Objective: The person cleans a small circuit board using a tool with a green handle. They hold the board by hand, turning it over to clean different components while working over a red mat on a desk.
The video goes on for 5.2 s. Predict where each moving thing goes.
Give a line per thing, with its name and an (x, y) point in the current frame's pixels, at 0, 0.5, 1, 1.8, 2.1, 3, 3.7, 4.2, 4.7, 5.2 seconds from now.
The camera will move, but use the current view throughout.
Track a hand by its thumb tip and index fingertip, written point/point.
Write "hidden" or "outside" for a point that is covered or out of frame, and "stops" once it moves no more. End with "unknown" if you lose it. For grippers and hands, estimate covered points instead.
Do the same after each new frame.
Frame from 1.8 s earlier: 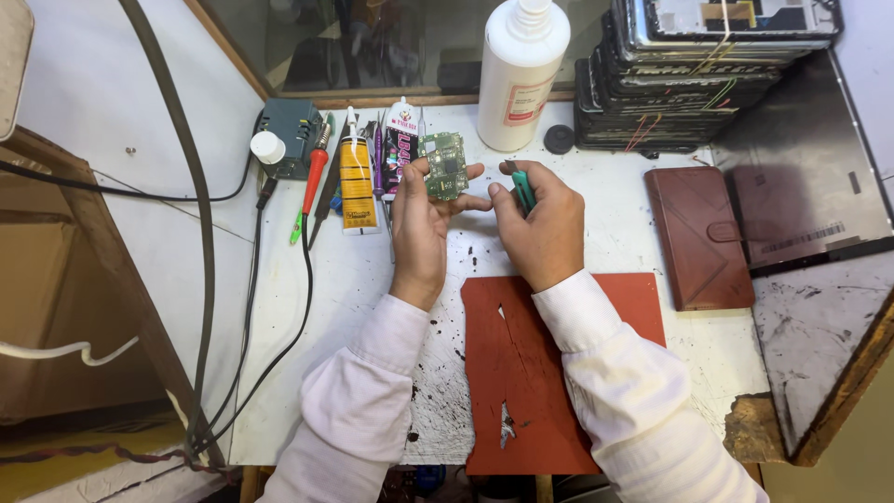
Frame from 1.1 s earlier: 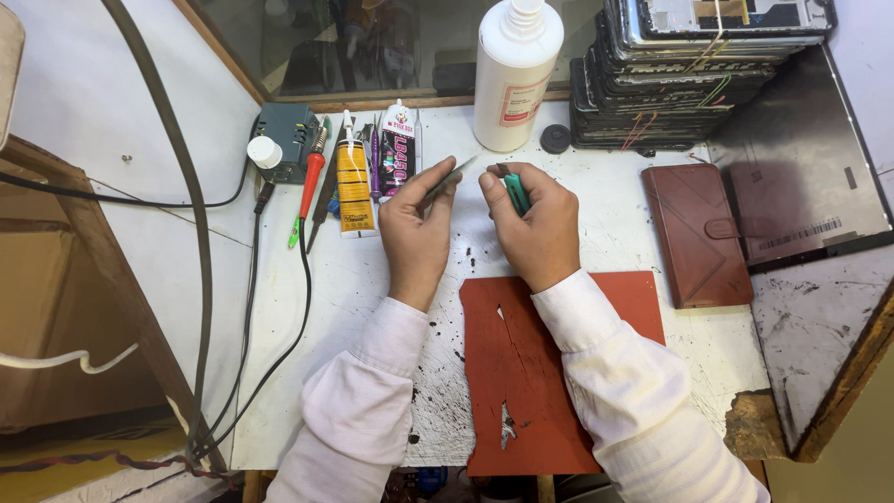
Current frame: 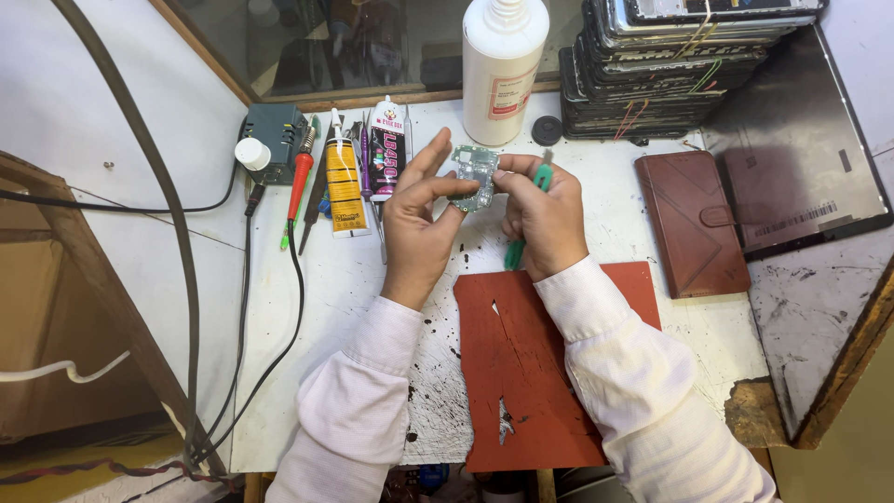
small green circuit board: (474, 176) (478, 160) (474, 167) (475, 163) (477, 164) (461, 175) (450, 170) (436, 163) (451, 167) (456, 164)
green-handled utility knife: (534, 203) (537, 201) (536, 202) (532, 203) (533, 205) (523, 202) (511, 194) (505, 197) (495, 196) (494, 200)
left hand: (465, 200)/(476, 182) (461, 188)/(449, 147) (453, 181)/(425, 141) (466, 195)/(439, 137) (456, 192)/(441, 139) (476, 197)/(440, 136) (470, 191)/(433, 140) (459, 179)/(424, 146) (451, 176)/(449, 155) (442, 175)/(448, 155)
right hand: (500, 174)/(493, 165) (503, 170)/(508, 166) (505, 166)/(499, 166) (502, 168)/(502, 164) (503, 168)/(504, 164) (486, 176)/(488, 171) (501, 163)/(479, 158) (478, 180)/(467, 171) (469, 183)/(458, 180) (464, 188)/(459, 188)

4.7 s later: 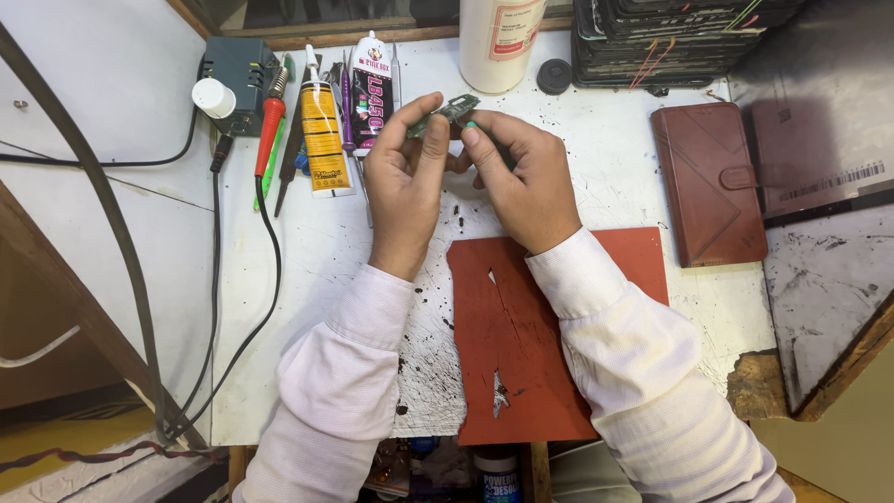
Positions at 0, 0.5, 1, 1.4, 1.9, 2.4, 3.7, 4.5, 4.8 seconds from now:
small green circuit board: (446, 113) (451, 110) (455, 113) (436, 102) (451, 112) (444, 104) (424, 134) stops
green-handled utility knife: (496, 148) (494, 153) (503, 153) (501, 151) (500, 148) (523, 100) (472, 151) (505, 103) (482, 149)
left hand: (445, 124)/(443, 99) (434, 122)/(442, 98) (436, 123)/(447, 109) (407, 113)/(425, 101) (438, 125)/(444, 106) (448, 133)/(433, 94) (421, 135)/(419, 130) stops
right hand: (466, 133)/(454, 129) (460, 138)/(454, 139) (469, 131)/(469, 132) (517, 101)/(511, 107) (470, 133)/(470, 133) (516, 108)/(523, 86) (471, 160)/(466, 129) (508, 129)/(525, 70) (480, 159)/(466, 115)

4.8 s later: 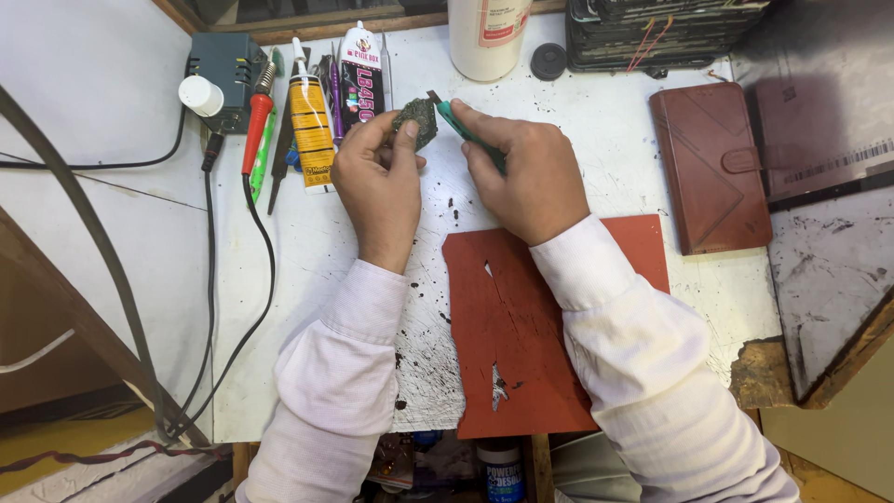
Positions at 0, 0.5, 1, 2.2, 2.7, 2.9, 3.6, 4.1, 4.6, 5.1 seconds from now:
green-handled utility knife: (469, 134) (499, 89) (462, 131) (504, 88) (464, 142) (475, 125) (463, 136) (463, 144) (485, 106) (468, 144)
right hand: (468, 145)/(451, 99) (498, 106)/(505, 38) (469, 150)/(453, 103) (499, 104)/(503, 31) (467, 157)/(451, 112) (469, 138)/(464, 84) (460, 150)/(442, 96) (460, 157)/(446, 110) (481, 126)/(479, 64) (473, 162)/(456, 118)

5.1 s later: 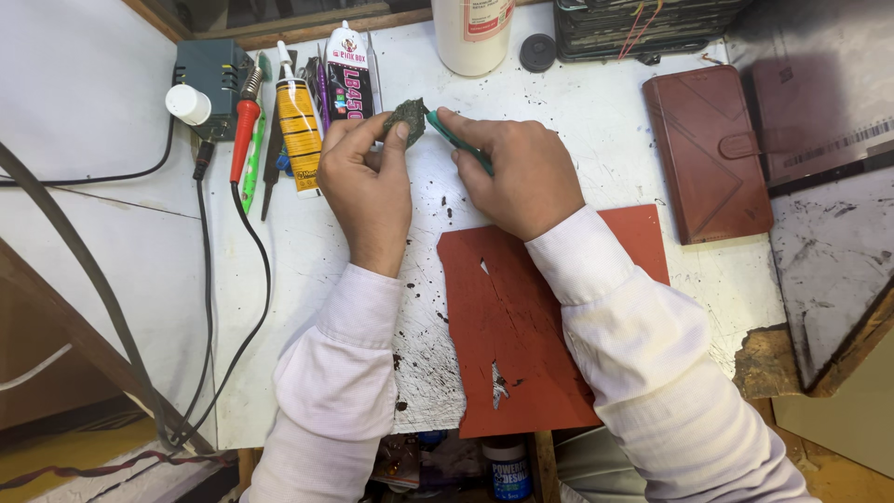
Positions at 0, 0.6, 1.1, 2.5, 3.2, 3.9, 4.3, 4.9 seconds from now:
small green circuit board: (402, 122) (402, 120) (406, 120) (435, 106) (405, 75) (452, 83) (390, 89) (390, 94)
green-handled utility knife: (457, 140) (485, 84) (456, 149) (481, 114) (516, 57) (499, 82) (482, 75) (454, 122)
left hand: (404, 126)/(395, 115) (402, 129)/(395, 115) (405, 127)/(396, 114) (427, 123)/(421, 108) (397, 108)/(410, 97) (410, 95)/(418, 79) (395, 114)/(393, 101) (407, 112)/(388, 101)
right hand: (463, 157)/(443, 114) (484, 103)/(496, 22) (463, 164)/(433, 112) (483, 144)/(469, 92) (516, 84)/(514, 67) (464, 109)/(463, 113) (475, 95)/(459, 74) (438, 133)/(434, 87)

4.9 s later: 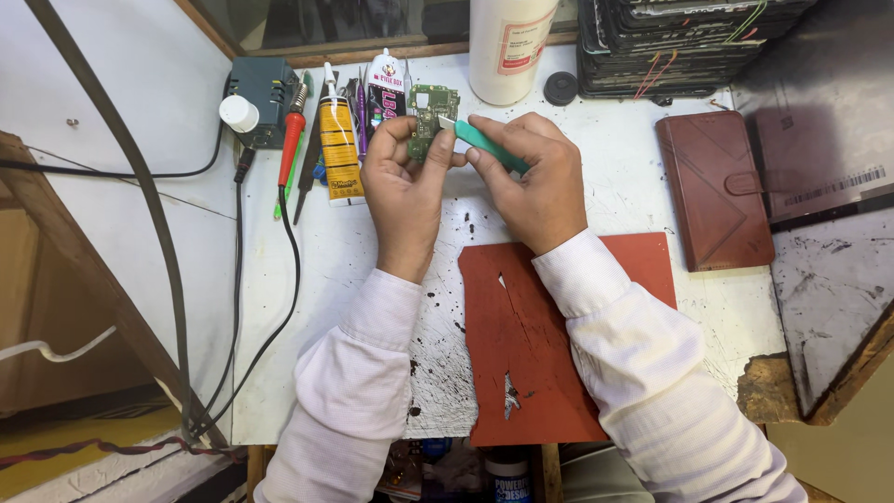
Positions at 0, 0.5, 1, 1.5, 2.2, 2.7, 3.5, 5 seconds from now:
left hand: (447, 135)/(431, 125) (453, 139)/(446, 136) (452, 137)/(443, 139) (457, 137)/(448, 128) (454, 138)/(450, 127) (457, 140)/(450, 128) (456, 141)/(447, 141) (457, 141)/(451, 130)
right hand: (473, 156)/(474, 116) (475, 158)/(478, 122) (474, 160)/(477, 125) (471, 156)/(479, 127) (472, 158)/(477, 132) stops

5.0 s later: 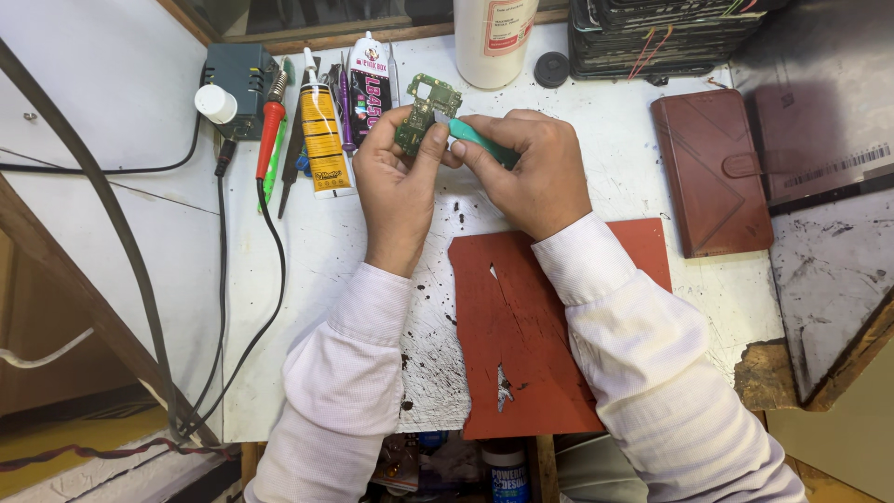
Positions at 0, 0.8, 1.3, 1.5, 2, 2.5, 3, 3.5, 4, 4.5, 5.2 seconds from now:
small green circuit board: (427, 112) (424, 117) (422, 121) (425, 118) (428, 113) (409, 108) (345, 106) (343, 101) (387, 110) (402, 110) (414, 105)
green-handled utility knife: (482, 141) (477, 145) (478, 145) (482, 139) (481, 141) (488, 133) (505, 169) (492, 156) (502, 128) (461, 127) (466, 122)
left hand: (443, 126)/(437, 114) (440, 127)/(431, 130) (440, 129)/(430, 134) (443, 128)/(437, 129) (425, 118)/(438, 122) (405, 117)/(415, 113) (335, 115)/(350, 113) (335, 112)/(352, 106) (384, 115)/(388, 105) (410, 126)/(393, 98) (426, 124)/(412, 99)
right hand: (460, 148)/(465, 120) (456, 152)/(464, 127) (454, 150)/(461, 128) (459, 143)/(469, 121) (459, 141)/(465, 124) (470, 125)/(474, 114) (509, 110)/(485, 157) (509, 103)/(486, 145) (513, 85)/(480, 102) (450, 127)/(444, 107) (460, 131)/(455, 102)

